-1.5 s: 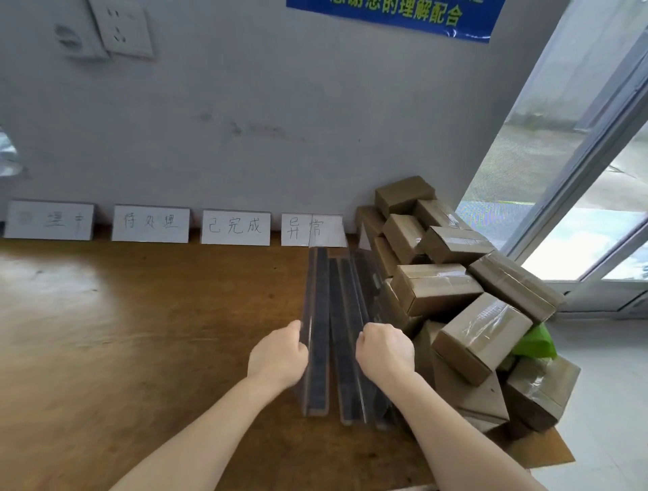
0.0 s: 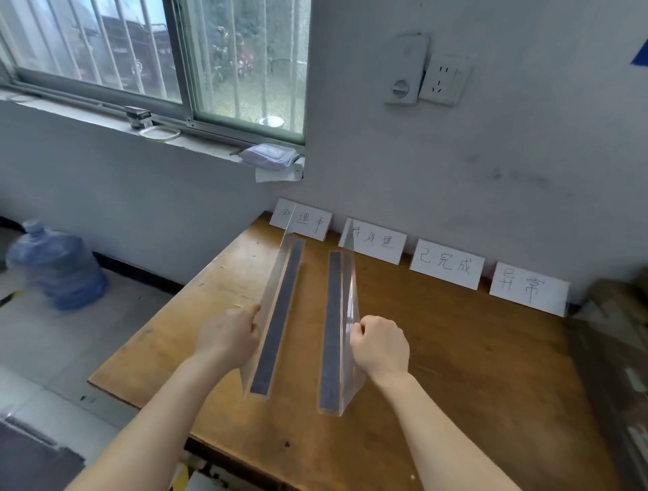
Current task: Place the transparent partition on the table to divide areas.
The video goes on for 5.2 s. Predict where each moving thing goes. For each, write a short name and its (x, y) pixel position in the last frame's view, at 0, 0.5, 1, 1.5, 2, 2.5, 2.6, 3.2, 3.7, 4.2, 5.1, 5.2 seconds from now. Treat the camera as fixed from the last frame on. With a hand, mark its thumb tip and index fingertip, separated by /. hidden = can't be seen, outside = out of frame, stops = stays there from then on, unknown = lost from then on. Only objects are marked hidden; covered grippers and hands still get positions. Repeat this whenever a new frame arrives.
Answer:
transparent partition with dark base strip: (273, 309) (249, 284) (207, 267) (203, 262) stops
transparent partition with dark base strip: (341, 324) (312, 302) (284, 295) (285, 295) (284, 295) (283, 294) (283, 295) (287, 295) (292, 298) stops
left hand: (253, 314)/(259, 293) (233, 289)/(240, 275) (187, 273)/(199, 266) (184, 269)/(196, 260) (181, 270)/(193, 258) (177, 272)/(184, 269) (176, 271)/(182, 269) (179, 273)/(184, 270) (178, 274)/(182, 266) (179, 269)/(181, 264) (170, 271)/(175, 269) (171, 273)/(176, 270)
right hand: (361, 320)/(362, 343) (328, 301)/(325, 317) (288, 300)/(287, 315) (283, 308)/(283, 317) (289, 309)/(280, 317) (284, 308)/(280, 317) (285, 307)/(280, 316) (283, 308)/(285, 312) (288, 310)/(289, 314) (283, 306)/(293, 308) (280, 301)/(295, 302) (282, 303)/(296, 299)

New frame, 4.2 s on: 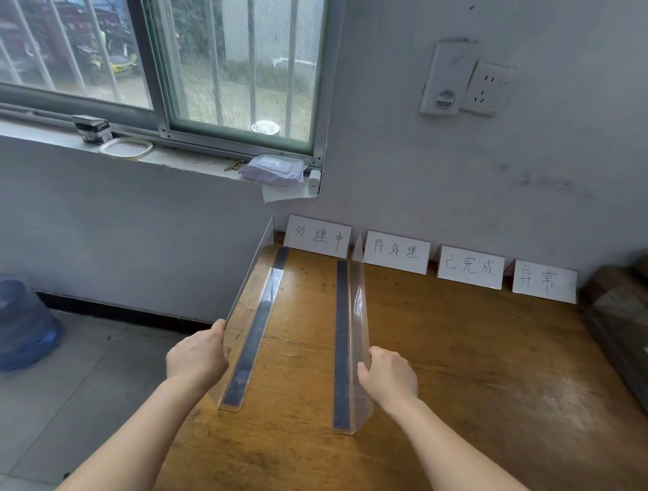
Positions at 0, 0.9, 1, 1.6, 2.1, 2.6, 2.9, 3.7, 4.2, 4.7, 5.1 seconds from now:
transparent partition with dark base strip: (249, 320) (248, 318) (248, 318) (254, 321) (252, 321) (252, 320) (256, 309) stops
left hand: (227, 333)/(223, 323) (213, 336)/(216, 331) (214, 337)/(218, 332) (222, 335)/(226, 328) (229, 330)/(225, 323) (232, 325)/(227, 315) (265, 307)/(260, 287) (462, 316)/(463, 296) (641, 392)/(633, 363) outside outside
right hand: (360, 356)/(366, 354) (357, 352)/(368, 347) (360, 353)/(368, 344) (357, 353)/(365, 347) (359, 352)/(368, 352) (358, 348)/(374, 341) (377, 334)/(390, 329) (557, 378)/(572, 357) outside outside outside

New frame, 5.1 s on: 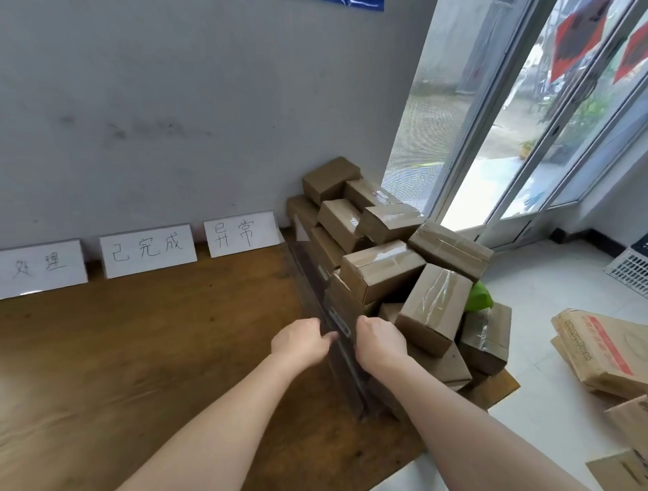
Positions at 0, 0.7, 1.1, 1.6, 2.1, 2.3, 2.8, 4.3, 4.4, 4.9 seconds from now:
transparent partition with dark base strip: (324, 329) (306, 343) (246, 372) (97, 422) (50, 420) (50, 418) (62, 415) (67, 404) stops
transparent partition with dark base strip: (341, 329) (335, 335) (294, 352) (226, 371) (196, 370) (198, 368) (203, 362) (206, 354) stops
left hand: (337, 328)/(319, 322) (288, 329)/(290, 334) (221, 362)/(225, 363) (64, 412)/(75, 424) (15, 419)/(20, 432) (18, 422)/(19, 434) (20, 428)/(28, 436) (12, 425)/(26, 423) (7, 430)/(25, 425) outside/(18, 426)
right hand: (359, 338)/(357, 327) (336, 328)/(338, 335) (301, 345)/(297, 346) (229, 360)/(232, 368) (208, 370)/(211, 373) (212, 370)/(215, 374) (215, 367)/(217, 372) (222, 360)/(223, 364) stops

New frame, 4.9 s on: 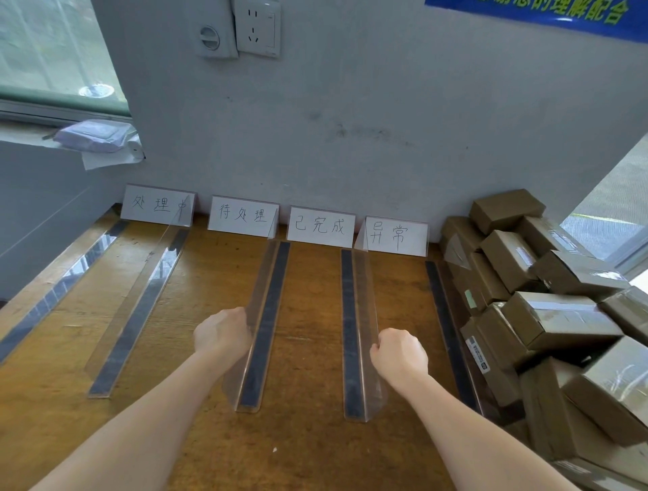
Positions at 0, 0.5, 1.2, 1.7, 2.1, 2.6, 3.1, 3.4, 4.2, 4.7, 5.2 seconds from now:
transparent partition with dark base strip: (359, 328) (360, 328) (361, 333) (361, 333) (371, 329) (370, 331) (362, 330) (365, 331) (366, 331) (368, 332) (372, 333)
transparent partition with dark base strip: (456, 330) (456, 330) (456, 330) (456, 330) (467, 345) (468, 343) (467, 342) (471, 342) (469, 343) (471, 345) (476, 346)
left hand: (234, 321)/(240, 322) (251, 317)/(243, 305) (320, 301)/(321, 272) (396, 323)/(388, 303) (396, 345)/(391, 307) (381, 336)/(386, 337) (380, 337)/(382, 333) (381, 337)/(381, 330) (384, 333)/(379, 318) (392, 342)/(383, 314) (404, 344)/(390, 306)
right hand: (377, 341)/(376, 345) (372, 335)/(381, 337) (413, 327)/(426, 320) (479, 356)/(494, 345) (504, 366)/(498, 346) (509, 363)/(499, 344) (508, 363)/(497, 344) (512, 364)/(502, 346) (508, 367)/(500, 346) (500, 364)/(502, 349) (498, 362)/(502, 341)

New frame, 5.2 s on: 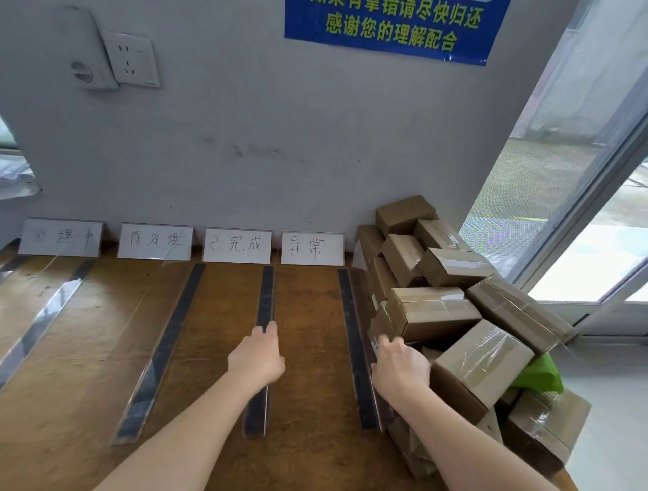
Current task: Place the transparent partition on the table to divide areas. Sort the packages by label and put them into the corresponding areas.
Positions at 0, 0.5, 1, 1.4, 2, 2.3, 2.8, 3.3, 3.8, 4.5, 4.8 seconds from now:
cardboard box with green 已完成 note: (481, 368) (481, 368) (481, 368) (481, 368) (471, 359) (481, 334) (435, 300) (383, 313) (300, 312) (165, 289) (146, 267)
cardboard box with green 待处理 note: (520, 314) (520, 314) (520, 314) (520, 314) (524, 314) (556, 307) (522, 278) (466, 284) (370, 279) (255, 279) (232, 258)
left hand: (287, 351)/(277, 315) (299, 321)/(300, 289) (403, 314)/(403, 282) (519, 392)/(465, 340) (498, 367)/(453, 323) (510, 334)/(473, 322) (422, 305)/(426, 287) (405, 325)/(371, 308) (304, 308)/(267, 279) (117, 281)/(91, 298) (129, 282)/(67, 284)
right hand: (374, 357)/(380, 337) (376, 326)/(385, 320) (495, 326)/(509, 311) (546, 360)/(556, 336) (513, 350)/(528, 318) (565, 324)/(560, 311) (550, 307)/(501, 304) (494, 296)/(455, 287) (384, 284)/(374, 287) (267, 289)/(270, 285) (242, 280)/(252, 272)

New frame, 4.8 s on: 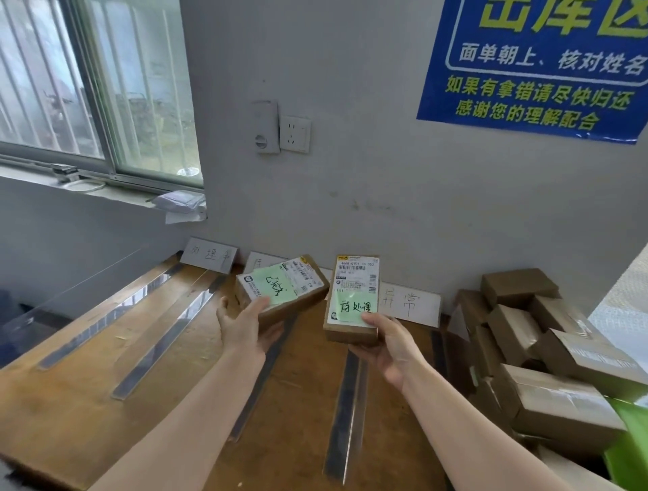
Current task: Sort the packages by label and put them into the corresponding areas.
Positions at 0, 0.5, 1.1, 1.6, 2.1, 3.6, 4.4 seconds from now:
cardboard box with green 已完成 note: (281, 291) (265, 294) (216, 269) (205, 256) (208, 257) (320, 319) (309, 319)
cardboard box with green 待处理 note: (353, 298) (320, 287) (252, 277) (234, 285) stops
left hand: (274, 300)/(230, 292) (274, 307)/(249, 311) (209, 270)/(187, 275) (186, 253)/(175, 257) (189, 248)/(180, 254) (276, 305)/(277, 285) (280, 302)/(278, 280)
right hand: (358, 319)/(364, 313) (329, 302)/(333, 301) (252, 278)/(259, 288) (232, 286)/(238, 294) (231, 294)/(234, 301) (317, 309)/(327, 309) (312, 311)/(319, 312)

